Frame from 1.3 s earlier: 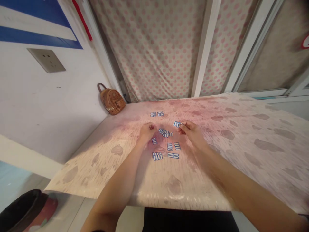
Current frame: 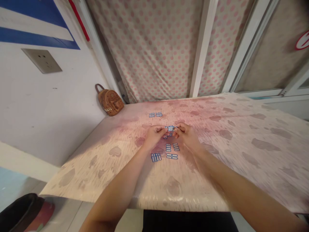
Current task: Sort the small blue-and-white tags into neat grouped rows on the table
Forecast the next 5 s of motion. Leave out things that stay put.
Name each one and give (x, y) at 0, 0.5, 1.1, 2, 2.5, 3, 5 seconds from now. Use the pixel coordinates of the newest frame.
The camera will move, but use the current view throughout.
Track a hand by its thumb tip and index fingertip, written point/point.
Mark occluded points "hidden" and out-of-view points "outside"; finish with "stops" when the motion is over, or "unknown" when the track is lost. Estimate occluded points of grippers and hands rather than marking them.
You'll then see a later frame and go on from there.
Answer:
stack of blue-and-white tags: (170, 128) (170, 130) (171, 128) (171, 129) (162, 125) (153, 118) (152, 118)
left hand: (169, 129)/(170, 130) (172, 129)/(173, 132) (170, 128)/(171, 131) (169, 129)/(169, 129) (157, 125)/(158, 126) (151, 119)/(149, 120) (164, 187)/(156, 181)

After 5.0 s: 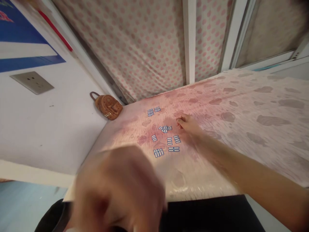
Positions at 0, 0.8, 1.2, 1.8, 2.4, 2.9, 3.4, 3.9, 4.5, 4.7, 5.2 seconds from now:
left hand: (152, 187)/(148, 179) (169, 143)/(168, 138) (163, 130)/(162, 129) (161, 129)/(160, 127) (167, 125)/(166, 123) (166, 131)/(164, 130) (165, 128)/(163, 128) (162, 126)/(162, 127) (161, 126)/(161, 127) (169, 127)/(167, 127) (174, 130)/(173, 128)
right hand: (177, 120)/(178, 122) (178, 119)/(177, 122) (177, 121)/(176, 123) (177, 122)/(176, 123) (172, 124)/(172, 124) (177, 119)/(179, 122) (176, 126)/(175, 127) (175, 129)/(177, 127) (175, 129)/(174, 126) (179, 127)/(175, 127) (181, 124)/(177, 124)

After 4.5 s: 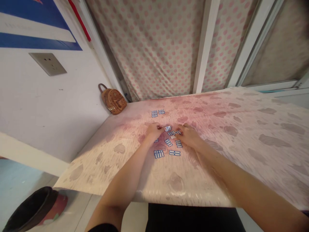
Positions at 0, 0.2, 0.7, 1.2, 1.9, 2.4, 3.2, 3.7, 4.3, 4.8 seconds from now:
stack of blue-and-white tags: hidden hidden (178, 134) (178, 133) (181, 129) (182, 127) (180, 127) (176, 126) (175, 127) (174, 127)
left hand: (163, 129)/(163, 129) (171, 131)/(170, 130) (176, 135)/(175, 133) (176, 135)/(175, 133) (171, 132)/(165, 130) (171, 134)/(169, 131) (167, 132)/(164, 132) (172, 128)/(171, 128) (175, 129)/(173, 133) (174, 128)/(173, 133)
right hand: (177, 134)/(177, 130) (181, 133)/(177, 132) (183, 130)/(179, 129) (181, 132)/(179, 132) (186, 127)/(184, 127) (187, 127)/(184, 127) (185, 126)/(184, 128) (181, 125)/(181, 127) stops

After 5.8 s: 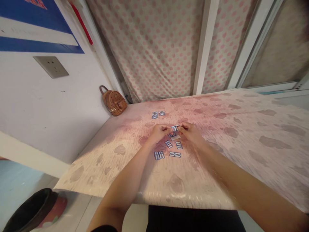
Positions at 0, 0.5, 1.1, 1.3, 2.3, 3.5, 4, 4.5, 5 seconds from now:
left hand: (173, 129)/(173, 132) (164, 135)/(161, 134) (170, 136)/(169, 135) (171, 134)/(170, 133) (172, 128)/(172, 126) (176, 128)/(174, 131) (175, 127)/(174, 130) (174, 128)/(173, 131) (155, 141)/(155, 139)
right hand: (179, 127)/(179, 131) (182, 125)/(183, 129) (183, 125)/(183, 129) (183, 125)/(183, 128) (177, 128)/(178, 130) (177, 127)/(176, 128) (177, 131)/(172, 126) (177, 127)/(178, 130) (180, 126)/(180, 129)

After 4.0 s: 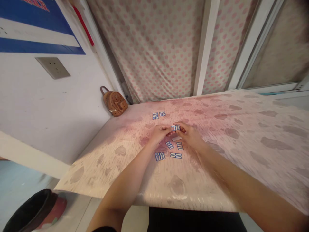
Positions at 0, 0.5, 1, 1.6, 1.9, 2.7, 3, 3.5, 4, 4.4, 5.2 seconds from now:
blue-and-white tag: hidden hidden (157, 141) (173, 128) hidden hidden hidden hidden hidden hidden hidden
blue-and-white tag: (170, 146) (170, 146) (170, 146) (170, 146) (170, 146) (170, 146) (170, 146) (170, 146) (170, 146) (170, 146) (174, 126)
left hand: (176, 128)/(175, 131) (175, 128)/(174, 132) (156, 142)/(155, 140) (171, 126)/(167, 127) (175, 127)/(173, 128) (174, 126)/(172, 128) (174, 127)/(172, 125) (173, 126)/(173, 126) (175, 126)/(174, 127) (170, 142)/(166, 141) (172, 124)/(170, 126)
right hand: (178, 131)/(173, 127) (178, 128)/(178, 131) (181, 127)/(181, 129) (180, 126)/(180, 129) (178, 127)/(179, 129) (178, 127)/(179, 129) (178, 127)/(179, 130) (176, 131)/(173, 124) (178, 128)/(178, 129) (181, 125)/(182, 127) (178, 127)/(180, 130)

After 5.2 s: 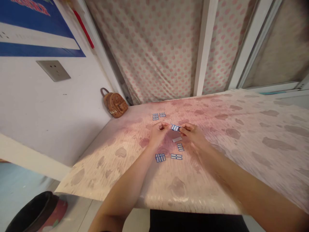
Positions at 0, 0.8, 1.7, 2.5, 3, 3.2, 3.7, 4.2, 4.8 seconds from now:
stack of blue-and-white tags: (176, 128) (177, 129) (177, 127) (170, 125) (163, 117) stops
left hand: (172, 125)/(170, 127) (173, 127)/(175, 127) (173, 126)/(175, 129) (165, 126)/(165, 127) (160, 118)/(160, 119) (161, 118)/(160, 119) (160, 117)/(158, 118) (173, 136)/(172, 136) (170, 155)/(170, 152)
right hand: (178, 128)/(180, 131) (178, 128)/(180, 131) (177, 131)/(175, 125) (180, 127)/(180, 130) (181, 128)/(180, 131) (181, 128)/(180, 131) (181, 128)/(180, 131) (183, 126)/(182, 128) (183, 132)/(182, 135)

